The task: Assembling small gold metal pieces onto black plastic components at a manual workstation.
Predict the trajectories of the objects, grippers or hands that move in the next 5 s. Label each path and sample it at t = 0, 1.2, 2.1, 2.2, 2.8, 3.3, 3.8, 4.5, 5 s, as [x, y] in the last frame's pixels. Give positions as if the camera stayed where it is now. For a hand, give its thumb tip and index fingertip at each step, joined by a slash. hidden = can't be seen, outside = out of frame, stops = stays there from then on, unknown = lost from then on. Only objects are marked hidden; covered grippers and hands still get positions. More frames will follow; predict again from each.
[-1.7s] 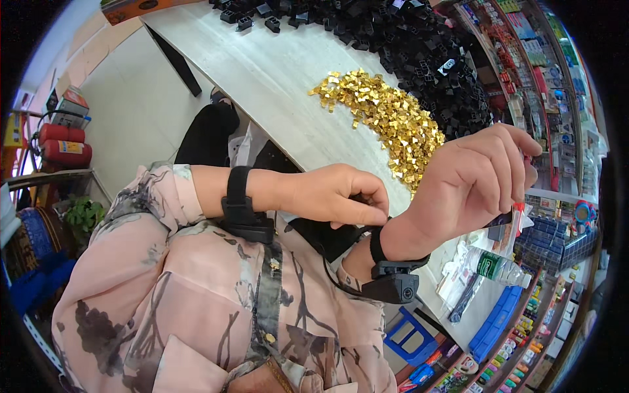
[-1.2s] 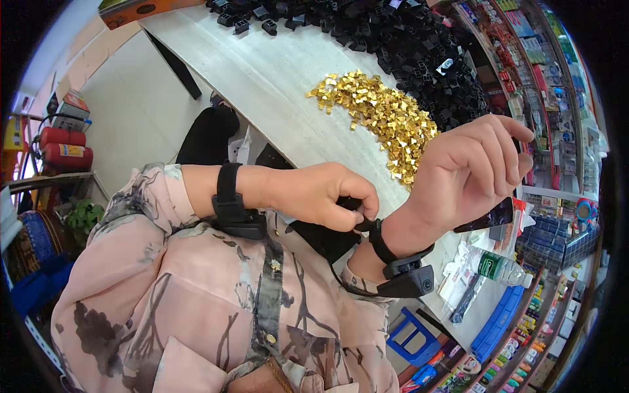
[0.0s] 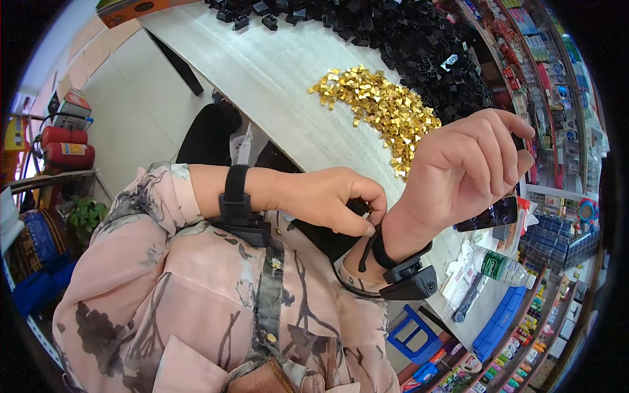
black plastic component: [358, 206] [359, 212] [364, 214] [363, 211] [364, 195] [368, 209] [375, 207] [371, 189] [318, 101]
left hand: [366, 231]/[370, 224] [367, 236]/[371, 228] [374, 235]/[374, 226] [375, 233]/[374, 226] [379, 215]/[385, 215] [382, 230]/[393, 221] [390, 227]/[395, 216] [382, 206]/[388, 200] [377, 201]/[379, 194]
right hand: [533, 163]/[535, 136] [538, 166]/[541, 151] [539, 176]/[541, 167] [540, 181]/[542, 169] [536, 172]/[537, 167] [551, 199]/[552, 190] [549, 191]/[549, 183] [491, 106]/[484, 93] [388, 82]/[390, 67]

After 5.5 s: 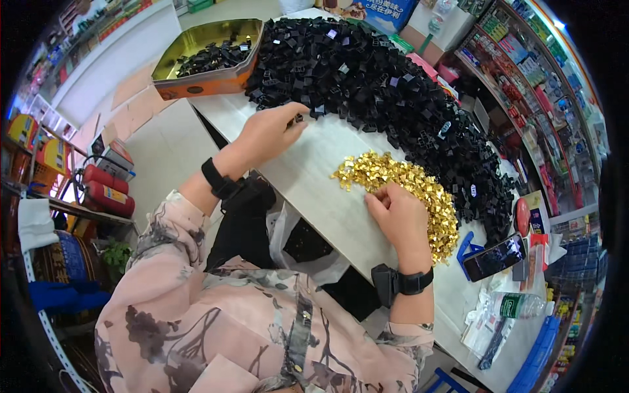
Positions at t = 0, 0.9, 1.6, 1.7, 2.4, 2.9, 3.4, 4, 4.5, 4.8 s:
black plastic component: [293, 121] [355, 182] [358, 187] [358, 187] [356, 174] [360, 184] [354, 169] [332, 162] [340, 169] [345, 175]
small gold metal piece: hidden [370, 184] [369, 190] [369, 190] [365, 184] [371, 186] [365, 174] [345, 159] [346, 165] [351, 172]
left hand: [302, 126]/[304, 112] [354, 187]/[358, 179] [360, 193]/[370, 185] [360, 192]/[370, 184] [357, 178]/[368, 168] [358, 190]/[370, 179] [354, 174]/[362, 165] [347, 166]/[349, 157] [347, 175]/[357, 162] [350, 182]/[359, 171]
right hand: [374, 200]/[383, 197] [380, 186]/[378, 188] [374, 189]/[372, 194] [373, 189]/[372, 195] [371, 184]/[367, 181] [375, 187]/[374, 191] [368, 185]/[365, 183] [354, 195]/[362, 189] [356, 192]/[363, 191] [370, 183]/[370, 185]

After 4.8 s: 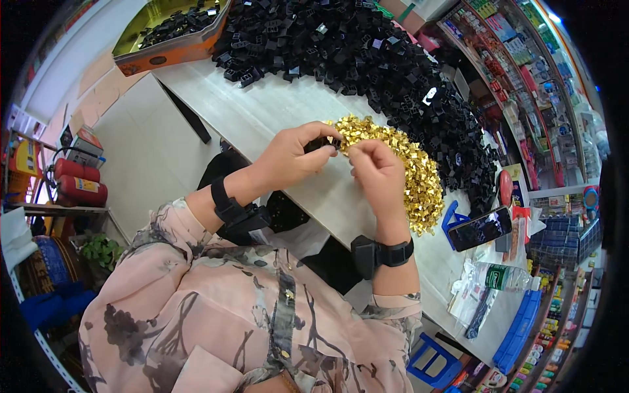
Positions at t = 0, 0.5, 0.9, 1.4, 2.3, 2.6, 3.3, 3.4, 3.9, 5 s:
black plastic component: hidden hidden hidden hidden hidden [290, 94] [326, 144] [325, 144] [322, 155] [308, 127]
small gold metal piece: hidden hidden hidden hidden hidden hidden [342, 155] [340, 154] [330, 158] [302, 127]
left hand: [329, 151]/[338, 139] [331, 154]/[342, 143] [328, 155]/[339, 142] [298, 205]/[302, 210] [288, 86]/[294, 72] [292, 103]/[295, 92] [324, 156]/[334, 140] [324, 154]/[335, 140] [319, 161]/[332, 149] [311, 136]/[317, 123]
right hand: [351, 152]/[350, 153] [351, 152]/[347, 154] [345, 155]/[342, 158] [333, 161]/[333, 149] [333, 159]/[338, 155] [340, 155]/[342, 155] [349, 154]/[342, 155] [350, 154]/[343, 156] [336, 158]/[333, 162] [333, 146]/[335, 143]

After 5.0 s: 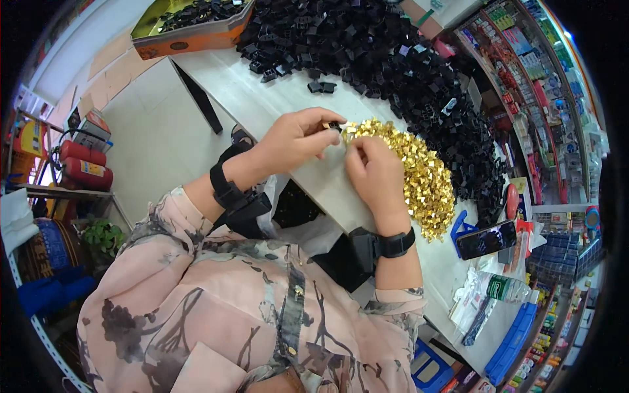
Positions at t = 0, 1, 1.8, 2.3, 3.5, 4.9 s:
black plastic component: [333, 127] [337, 143] [340, 147] [303, 99] hidden hidden
black plastic component: [314, 87] [314, 87] [314, 87] [314, 87] [351, 144] [342, 129]
left hand: [336, 136]/[342, 123] [338, 152]/[349, 140] [341, 152]/[352, 140] [305, 84]/[313, 87] [350, 141]/[353, 140] [345, 140]/[354, 128]

